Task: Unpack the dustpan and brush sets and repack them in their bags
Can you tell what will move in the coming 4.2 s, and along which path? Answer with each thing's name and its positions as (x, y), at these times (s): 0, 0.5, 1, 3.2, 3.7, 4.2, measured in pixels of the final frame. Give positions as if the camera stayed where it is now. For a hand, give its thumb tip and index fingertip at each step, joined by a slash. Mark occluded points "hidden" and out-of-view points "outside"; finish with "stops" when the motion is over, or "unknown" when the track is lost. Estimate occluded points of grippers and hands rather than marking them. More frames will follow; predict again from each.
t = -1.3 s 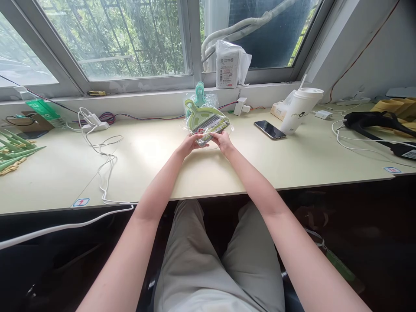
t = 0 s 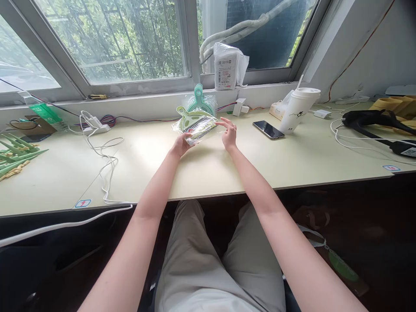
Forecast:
green dustpan and brush set in clear bag: (197, 125) (197, 127) (198, 130) (159, 121) (162, 114) (164, 108)
left hand: (191, 134)/(193, 131) (189, 135)/(191, 132) (191, 139)/(196, 134) (153, 134)/(151, 134) unknown
right hand: (224, 133)/(216, 124) (216, 130)/(212, 127) (217, 130)/(212, 131) (213, 136)/(210, 136) (206, 137)/(204, 138) (204, 137)/(202, 139)

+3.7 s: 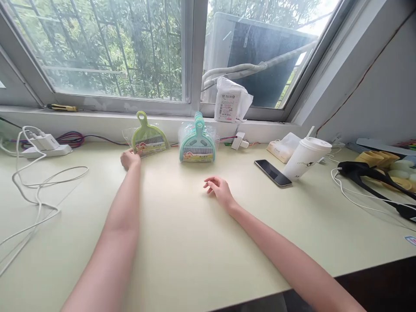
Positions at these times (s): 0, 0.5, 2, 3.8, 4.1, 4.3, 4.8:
green dustpan and brush set in clear bag: (152, 142) (155, 134) (159, 135) stops
teal dustpan: (198, 146) (198, 146) (214, 167) (207, 183) (210, 186) (204, 191) (204, 193)
teal hand brush: (198, 143) (198, 143) (209, 161) (200, 174) (202, 176) (197, 181) (195, 183)
colorful paper label: (197, 157) (197, 157) (206, 172) (212, 181) (216, 183) (210, 187) (211, 189)
clear plastic bag: (198, 143) (198, 143) (213, 165) (204, 180) (204, 182) (201, 188) (199, 188)
right hand: (208, 182)/(205, 183) (207, 182)/(203, 184) (213, 179)/(207, 180) (222, 181)/(225, 173) (223, 182)/(225, 173) (219, 187)/(220, 177) (220, 189)/(220, 177)

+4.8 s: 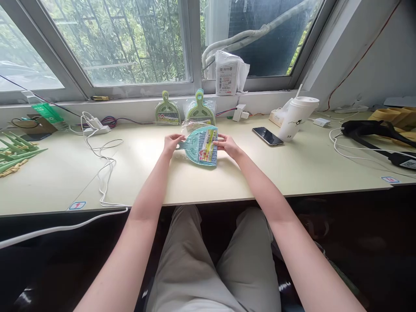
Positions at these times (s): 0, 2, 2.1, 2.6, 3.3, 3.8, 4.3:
teal dustpan: (200, 146) (203, 143) (204, 143) (208, 151) (198, 149) (195, 153) (195, 153)
teal hand brush: (197, 146) (201, 140) (202, 141) (207, 147) (228, 145) (227, 151) (228, 151)
colorful paper label: (207, 146) (237, 138) stops
clear plastic bag: (197, 144) (150, 144) stops
left hand: (186, 135)/(185, 137) (189, 134)/(193, 137) (190, 134)/(194, 139) (202, 135)/(205, 142) (188, 140)/(186, 145) (183, 140)/(186, 143) (175, 135)/(180, 138)
right hand: (211, 143)/(212, 136) (237, 136)/(237, 131) (232, 135)/(231, 130) (212, 139)/(212, 143) (232, 136)/(231, 142) (230, 142)/(230, 145) (234, 137)/(232, 139)

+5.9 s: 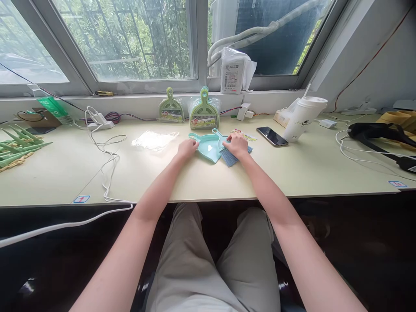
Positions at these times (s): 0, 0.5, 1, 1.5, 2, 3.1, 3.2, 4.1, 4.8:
teal dustpan: (209, 146) (226, 150) (226, 150) (226, 149) (227, 150) (213, 140) (210, 138) (201, 136) (202, 137)
teal hand brush: (228, 151) (226, 148) (225, 147) (225, 147) (225, 148) (212, 137) (209, 136) (199, 133) (201, 134)
colorful paper label: (244, 136) (244, 136) (244, 136) (244, 136) (244, 136) (244, 136) (243, 135) (227, 147) (224, 150)
left hand: (196, 142)/(193, 150) (211, 147)/(214, 146) (203, 147)/(208, 146) (203, 147)/(209, 148) (203, 147)/(208, 149) (207, 138)/(206, 138) (201, 136)/(202, 137) (192, 135)/(191, 135) (194, 134)/(193, 135)
right hand: (224, 142)/(227, 142) (218, 146)/(220, 146) (217, 147)/(217, 146) (218, 147)/(218, 146) (218, 147)/(218, 147) (241, 137)/(243, 135) (238, 141)/(241, 137) (229, 144)/(229, 139) (222, 147)/(219, 143)

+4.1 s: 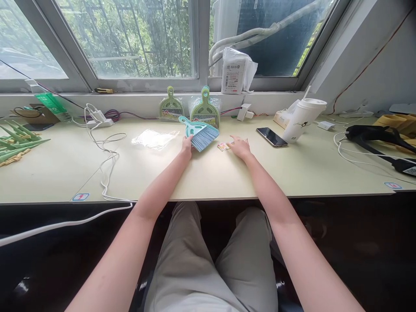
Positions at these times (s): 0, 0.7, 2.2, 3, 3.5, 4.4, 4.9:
teal dustpan: (202, 135) (203, 136) (214, 135) (213, 135) (213, 135) (213, 132) (213, 132)
teal hand brush: (200, 133) (201, 134) (211, 133) (210, 132) (210, 133) (211, 129) (211, 129)
colorful paper label: (227, 146) (225, 149) (219, 139) (219, 141) (218, 141) (218, 137) (218, 137)
left hand: (192, 134)/(192, 134) (194, 134)/(194, 134) (211, 137)/(210, 132) (210, 141)/(207, 132) (208, 141)/(205, 133) (208, 140)/(208, 131) (210, 140)/(209, 131)
right hand: (228, 144)/(229, 139) (222, 147)/(219, 143) (212, 138)/(218, 127) (219, 140)/(221, 123) (213, 142)/(216, 125) (220, 138)/(223, 134) (220, 138)/(222, 134)

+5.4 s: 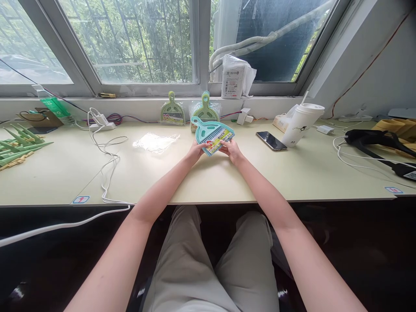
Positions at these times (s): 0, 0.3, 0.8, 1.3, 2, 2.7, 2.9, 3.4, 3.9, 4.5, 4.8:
teal dustpan: (213, 136) (213, 135) (214, 136) (214, 136) (215, 136) (213, 139) (214, 139) (213, 140) (212, 143) stops
teal hand brush: (211, 133) (212, 133) (212, 133) (212, 133) (213, 133) (211, 137) (212, 137) (211, 138) (210, 140) stops
clear plastic bag: (155, 142) (155, 142) (155, 142) (155, 142) (155, 142) (154, 143) (156, 144) (176, 142) (177, 142) (180, 138) (182, 138)
left hand: (209, 145)/(207, 134) (209, 145)/(208, 134) (209, 145)/(208, 136) (208, 145)/(209, 137) (209, 146)/(210, 136) (179, 143)/(173, 131) (179, 147)/(182, 141) (183, 144)/(187, 146) (184, 148)/(186, 142) (178, 145)/(181, 131) (183, 144)/(186, 132)

